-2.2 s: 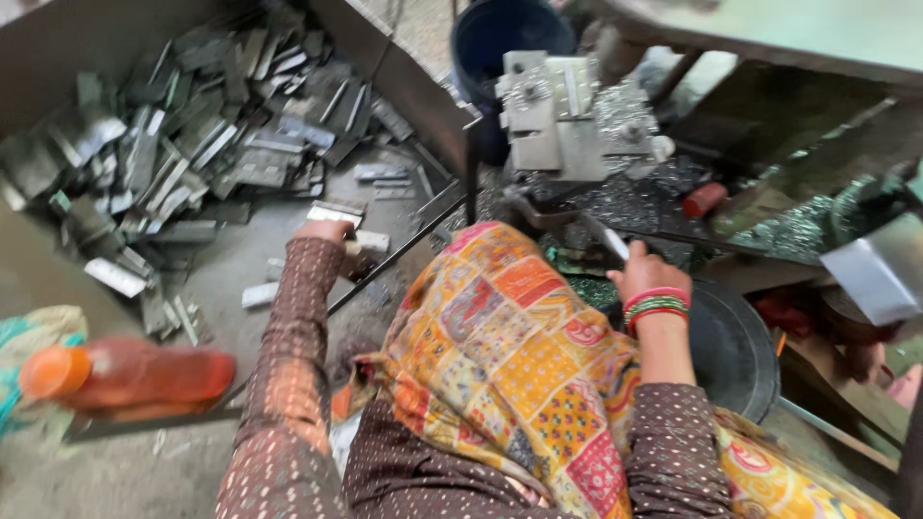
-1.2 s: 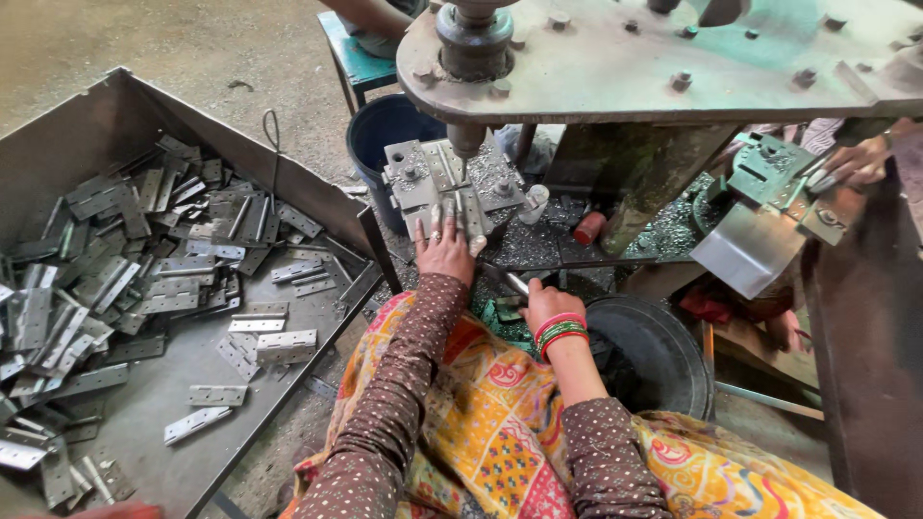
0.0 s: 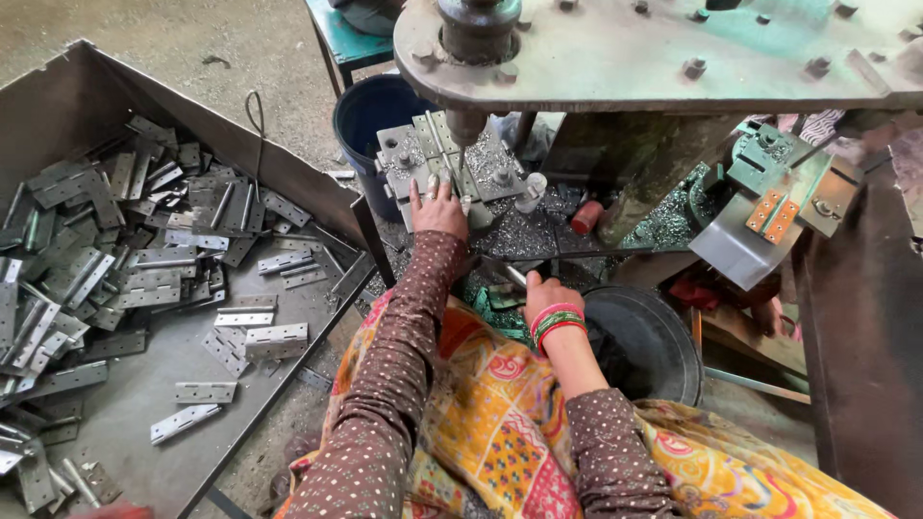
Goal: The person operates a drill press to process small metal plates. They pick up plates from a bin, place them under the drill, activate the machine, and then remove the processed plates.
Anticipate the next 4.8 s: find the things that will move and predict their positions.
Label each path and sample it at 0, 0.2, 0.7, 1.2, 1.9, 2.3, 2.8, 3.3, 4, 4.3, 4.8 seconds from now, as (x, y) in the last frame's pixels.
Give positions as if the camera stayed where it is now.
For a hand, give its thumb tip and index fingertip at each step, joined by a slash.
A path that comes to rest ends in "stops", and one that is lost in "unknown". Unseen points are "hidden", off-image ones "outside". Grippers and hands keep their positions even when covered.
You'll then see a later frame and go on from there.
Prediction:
drill press lever handle: (511, 272) (506, 300) (509, 297) (509, 283) (510, 271) (506, 273) (507, 273) (506, 292) (509, 304) (512, 278) (513, 282)
steel hinge plate: (450, 179) (447, 183) (442, 158) (442, 150) (476, 234) (447, 172) (459, 205) (454, 190) (453, 189) (449, 171) (447, 160)
left hand: (457, 218)/(454, 215) (456, 208)/(453, 204) (453, 204)/(452, 203) (451, 195)/(450, 197) (469, 245)/(467, 234) (448, 196)/(443, 191) (460, 238)/(446, 220) (457, 216)/(454, 212) (456, 216)/(456, 215) (455, 216)/(452, 219) (453, 206)/(453, 208)

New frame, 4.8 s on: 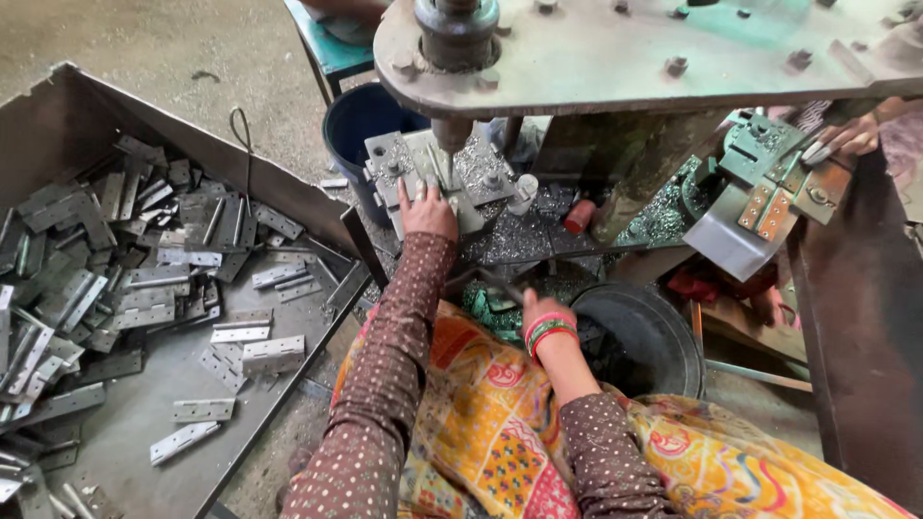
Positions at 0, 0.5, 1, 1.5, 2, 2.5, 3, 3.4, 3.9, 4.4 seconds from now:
drill press lever handle: (505, 287) (510, 298) (511, 267) (501, 273) (502, 277) (500, 278) (502, 277) (503, 283) (502, 282) (500, 295)
steel hinge plate: (273, 355) (273, 355) (279, 336) (289, 326) (450, 210) (458, 210) (454, 212) (440, 195) stops
left hand: (443, 213)/(443, 214) (448, 221)/(440, 213) (286, 336)/(253, 326) (301, 318)/(296, 309) (461, 242)/(469, 216) (470, 229)/(452, 209) (460, 235)/(451, 235) (452, 214)/(442, 215) (450, 215)/(439, 204) (451, 230)/(446, 228)
right hand: (531, 308)/(534, 299) (532, 314)/(531, 303) (527, 296)/(545, 280) (516, 301)/(533, 285) (525, 289)/(528, 283) (510, 304)/(527, 287) (517, 298)/(527, 287) (523, 305)/(530, 294) (527, 303)/(531, 295) (519, 314)/(530, 309)

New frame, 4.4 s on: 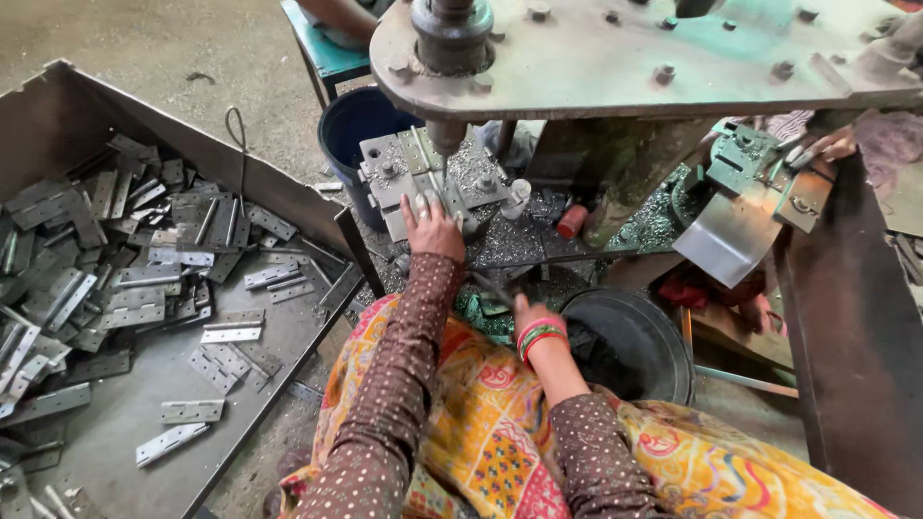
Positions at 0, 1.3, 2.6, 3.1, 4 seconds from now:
drill press lever handle: (496, 293) (502, 279) (499, 277) (496, 273) (496, 303)
steel hinge plate: (434, 193) (429, 161) (455, 208) (454, 208) (445, 198)
left hand: (448, 228)/(444, 226) (439, 210)/(436, 215) (435, 229)/(440, 206) (456, 249)/(439, 232) (449, 227)/(447, 231)
right hand: (514, 311)/(526, 307) (527, 304)/(532, 296) (522, 287)/(524, 284) (522, 287)/(523, 284) (512, 305)/(532, 308)

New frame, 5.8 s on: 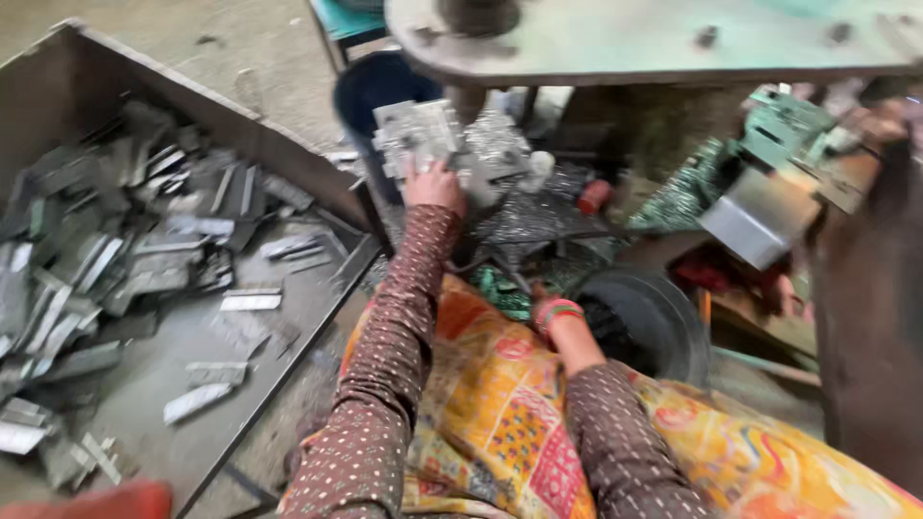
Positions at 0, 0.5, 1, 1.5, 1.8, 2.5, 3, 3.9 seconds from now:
drill press lever handle: (516, 280) (527, 247) (526, 251) (522, 259) (517, 258) (516, 262) (512, 291) (518, 270)
steel hinge plate: (436, 133) (449, 132) (449, 132) (449, 132) (449, 132) (449, 132) (444, 130) (440, 114)
steel hinge plate: (239, 333) (238, 333) (237, 334) (267, 315) (426, 199) (464, 176) (462, 176) (459, 159)
left hand: (453, 187)/(453, 188) (276, 312)/(230, 279) (247, 332)/(237, 313) (278, 310)/(286, 296) (425, 221)/(435, 208) (463, 203)/(457, 191) (465, 203)/(457, 187) (463, 202)/(460, 203)
right hand: (536, 303)/(548, 304) (539, 270)/(560, 262) (543, 275)/(562, 267) (533, 281)/(550, 271) (530, 282)/(547, 270) (529, 283)/(542, 273) (533, 300)/(545, 301) (531, 302)/(544, 286)

